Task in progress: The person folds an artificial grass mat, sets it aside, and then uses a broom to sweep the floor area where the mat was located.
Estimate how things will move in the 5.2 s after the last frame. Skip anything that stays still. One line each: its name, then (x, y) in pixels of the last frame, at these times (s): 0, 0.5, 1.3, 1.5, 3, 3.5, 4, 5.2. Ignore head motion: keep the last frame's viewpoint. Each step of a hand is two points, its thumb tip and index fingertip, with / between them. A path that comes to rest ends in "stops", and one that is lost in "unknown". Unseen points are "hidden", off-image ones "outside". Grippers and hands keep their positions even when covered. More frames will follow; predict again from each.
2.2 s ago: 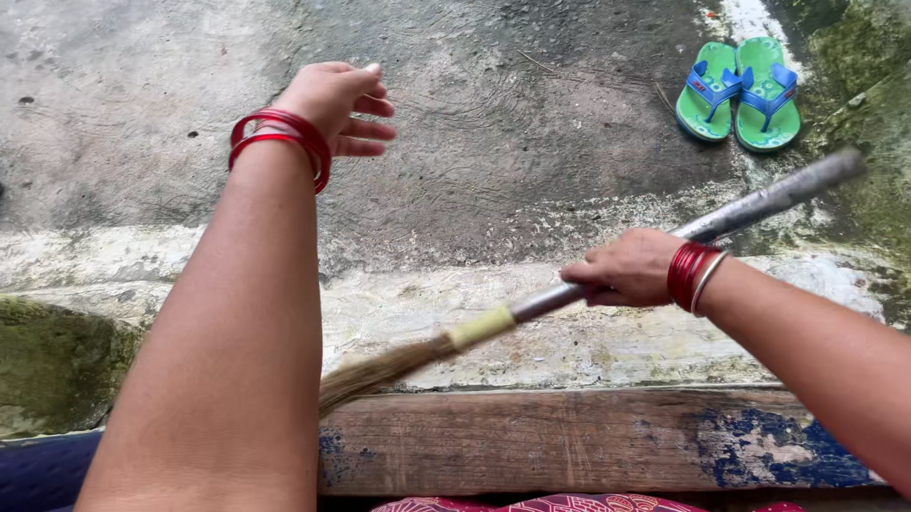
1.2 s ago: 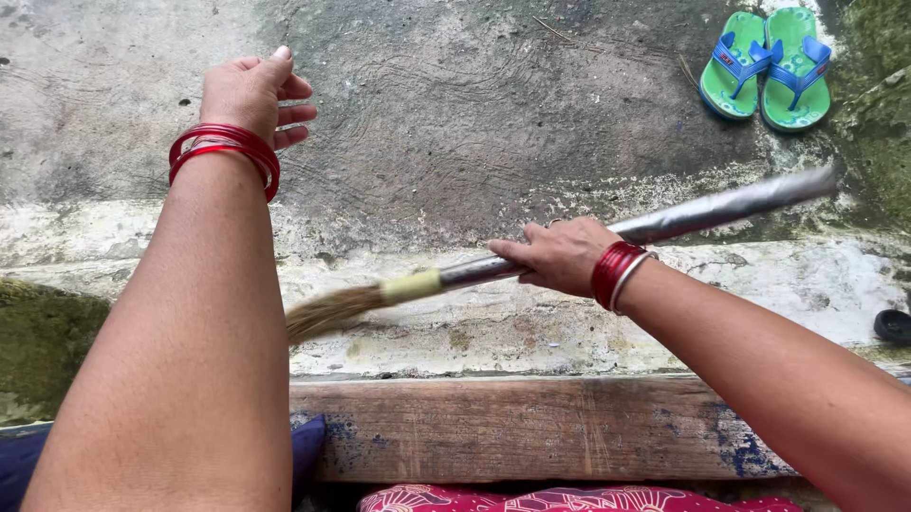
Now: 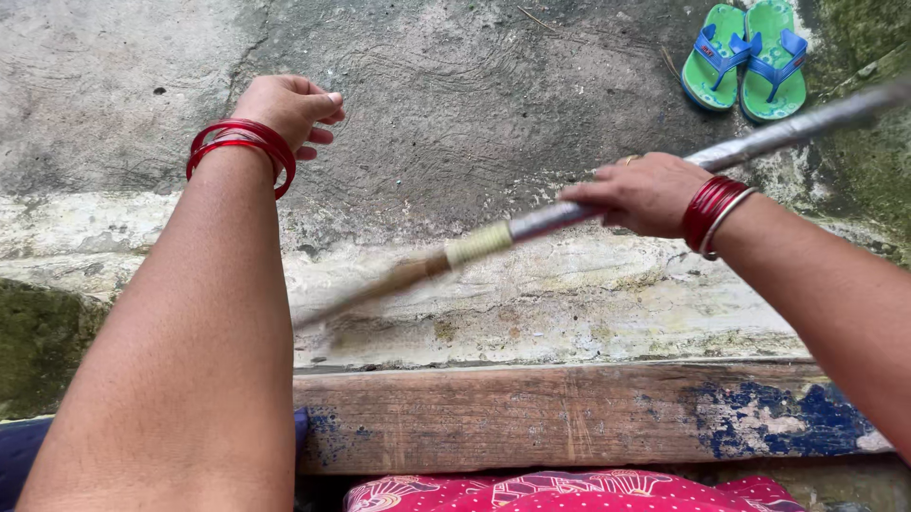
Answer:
grass broom with silver handle: (544, 222) (550, 207) (448, 287) (440, 235) (409, 222) (379, 179) (454, 159) (547, 158)
left hand: (337, 100)/(338, 114) (340, 103)/(342, 113) (319, 107)/(302, 110) (314, 128)/(311, 122) (411, 237)/(428, 224) (381, 197)/(388, 178) (463, 176)/(480, 150) (552, 162)/(564, 140)
right hand: (601, 212)/(567, 197) (603, 209)/(561, 195) (491, 262)/(440, 264) (486, 250)/(436, 245) unknown

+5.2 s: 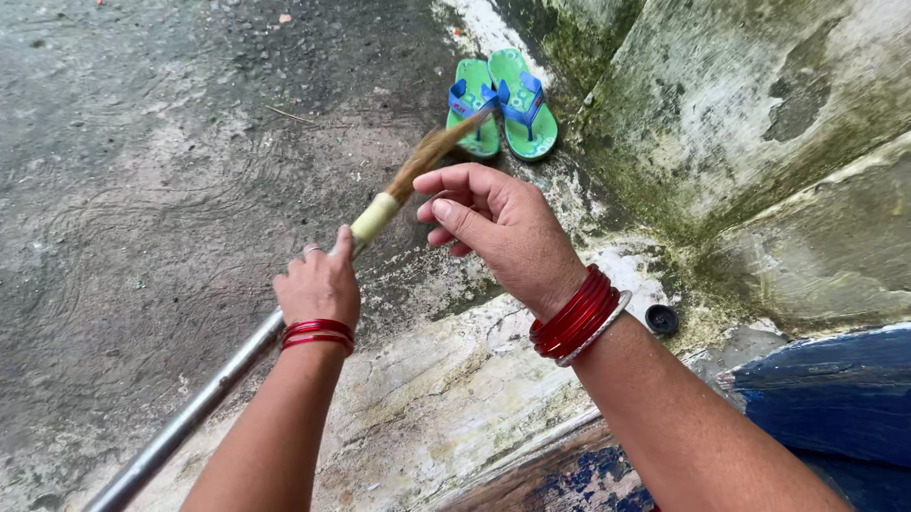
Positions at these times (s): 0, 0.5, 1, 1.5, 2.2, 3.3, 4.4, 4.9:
grass broom with silver handle: (335, 259) (359, 267) (293, 290) (227, 312) (409, 294) (336, 265) (213, 296) (174, 187)
small round black cap: (662, 320) (662, 320) (662, 320) (662, 320) (657, 278) (667, 277) hidden (658, 316)
left hand: (340, 263)/(347, 232) (369, 272)/(362, 229) (299, 293)/(326, 264) (230, 321)/(254, 282) (410, 301)/(443, 265) (347, 276)/(359, 226) (203, 310)/(251, 274) (191, 155)/(122, 111)
right hand: (442, 203)/(421, 184) (458, 204)/(442, 188) (445, 192)/(426, 178) (421, 223)/(409, 208) (643, 289)/(654, 278) (656, 289)/(659, 270) (564, 238)/(575, 199) (434, 275)/(438, 231)

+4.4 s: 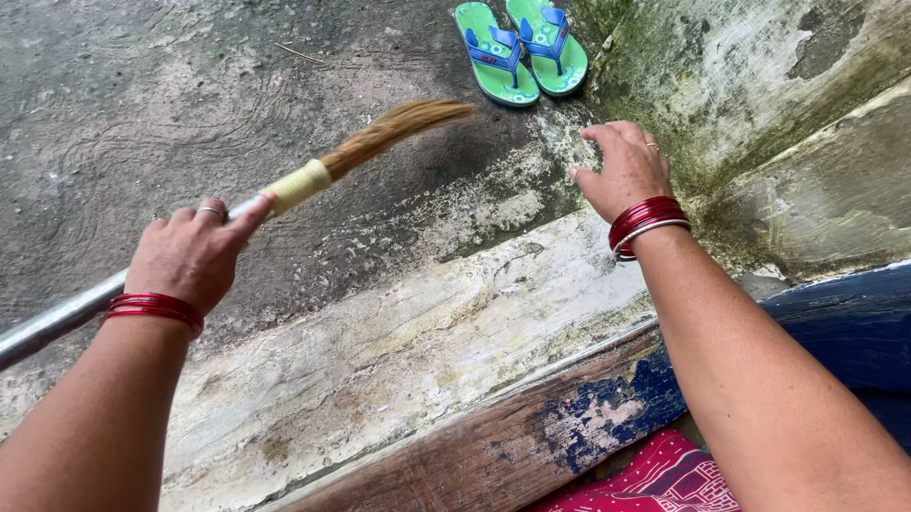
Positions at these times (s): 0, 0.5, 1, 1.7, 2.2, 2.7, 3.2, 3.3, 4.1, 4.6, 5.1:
grass broom with silver handle: (232, 219) (195, 97) (315, 177) (455, 241) (489, 243) (413, 304) (403, 331) (408, 313) (412, 324) (424, 285) (439, 311)
left hand: (223, 231)/(268, 201) (211, 65)/(144, 13) (304, 185)/(311, 210) (395, 301)/(384, 292) (217, 220)/(211, 219) (181, 210)/(186, 208) (179, 217)/(168, 218) (179, 219)/(170, 224) (185, 221)/(174, 232) (191, 228)/(176, 228) (228, 255)/(217, 254)
right hand: (575, 174)/(588, 135) (445, 199)/(450, 158) (424, 195)/(376, 171) (414, 259)/(364, 242) (456, 278)/(414, 276) (383, 322)/(323, 358) (366, 363)/(313, 405) (371, 340)/(316, 378) (382, 342)/(318, 383) (391, 308)/(330, 338) (406, 349)/(364, 352)

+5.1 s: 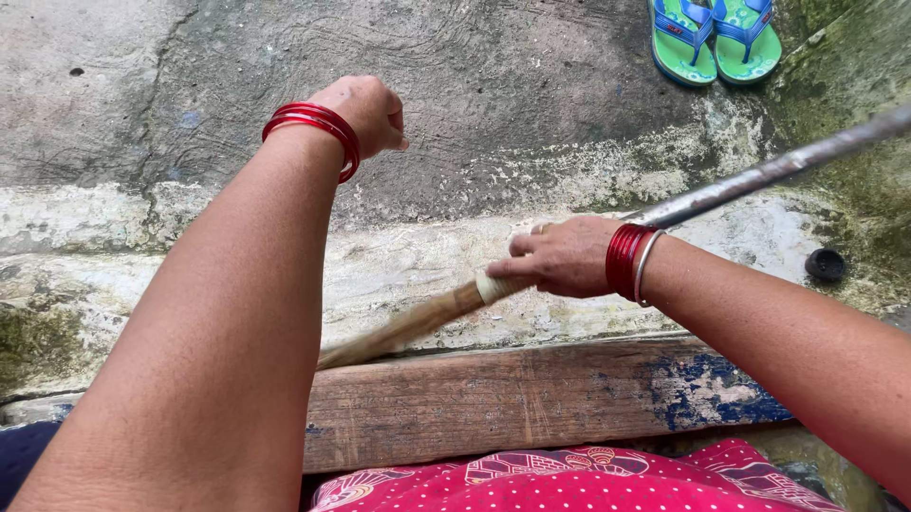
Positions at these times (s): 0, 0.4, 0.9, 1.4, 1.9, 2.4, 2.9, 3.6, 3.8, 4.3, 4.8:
grass broom with silver handle: (569, 253) (624, 222) (661, 176) (664, 165) (618, 135) (565, 111) (539, 93) outside outside (290, 2) (320, 127)
left hand: (405, 144)/(394, 142) (405, 145)/(390, 148) (416, 149)/(407, 147) (439, 152)/(426, 155) (491, 134)/(475, 130) (599, 66)/(579, 72) (558, 69)/(558, 70) unknown
right hand: (526, 280)/(487, 270) (575, 268)/(557, 252) (620, 207)/(594, 193) (651, 192)/(627, 195) (621, 178)/(586, 177) (566, 155)/(544, 156) (638, 167)/(601, 168) (550, 144)/(529, 147) (553, 137)/(532, 125) (476, 145)/(454, 124) (506, 211)/(457, 172)

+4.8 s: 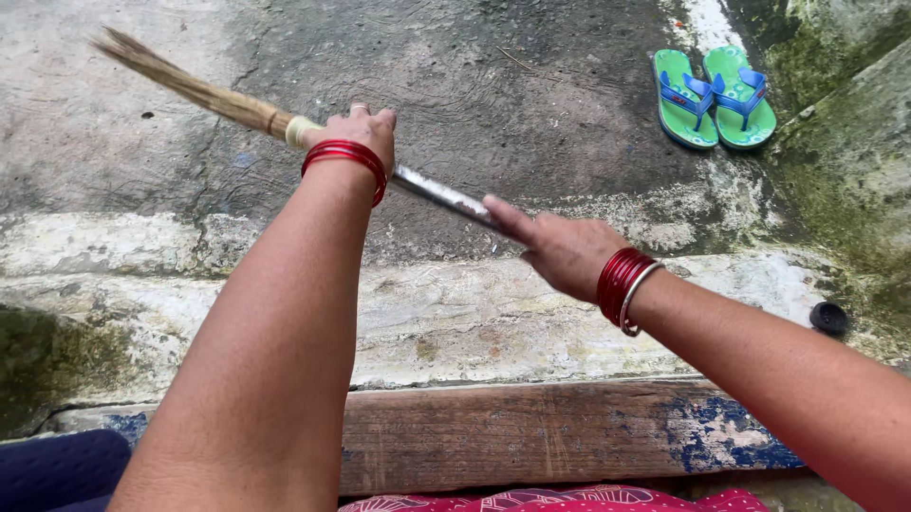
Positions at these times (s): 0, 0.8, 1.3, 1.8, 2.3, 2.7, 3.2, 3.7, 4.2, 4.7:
grass broom with silver handle: (370, 165) (333, 257) (328, 206) (256, 246) (271, 242) (349, 256) (463, 203) (524, 161) (413, 99) (473, 250)
left hand: (381, 157)/(384, 136) (341, 166)/(347, 151) (355, 167)/(345, 152) (367, 161)/(351, 143) (360, 159)/(346, 146) (351, 149)/(340, 154) (360, 141)/(358, 141) (382, 137)/(374, 140) (460, 178)/(438, 170) (437, 266)/(421, 249)
right hand: (528, 247)/(487, 211) (458, 264)/(396, 261) (393, 257)/(340, 242) (373, 267)/(330, 257) (362, 270)/(348, 247) (487, 266)/(433, 266) (580, 243)/(521, 245) (630, 234)/(572, 216) (445, 279)/(465, 214) (548, 181)/(543, 153)

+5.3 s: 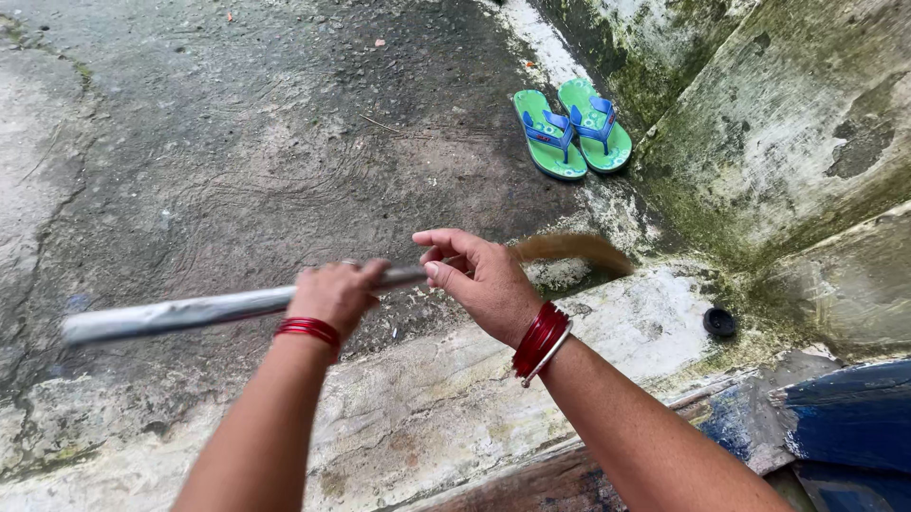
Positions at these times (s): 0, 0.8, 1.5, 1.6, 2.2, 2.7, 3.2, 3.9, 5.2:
grass broom with silver handle: (382, 280) (323, 298) (210, 273) (209, 241) (233, 248) (287, 238) (310, 245) (314, 236) (305, 203)
left hand: (372, 297)/(371, 266) (301, 306)/(305, 286) (213, 303)/(190, 304) (232, 273)/(209, 269) (249, 278)/(226, 268) (292, 263)/(278, 252) (314, 268)/(301, 255) (320, 256)/(308, 238) (311, 227)/(291, 206)
right hand: (430, 270)/(418, 241) (442, 238)/(429, 210) (433, 238)/(422, 216) (433, 239)/(423, 217) (432, 250)/(420, 229) (447, 250)/(436, 228) (467, 244)/(455, 222) (459, 252)/(447, 231) (464, 254)/(451, 231)

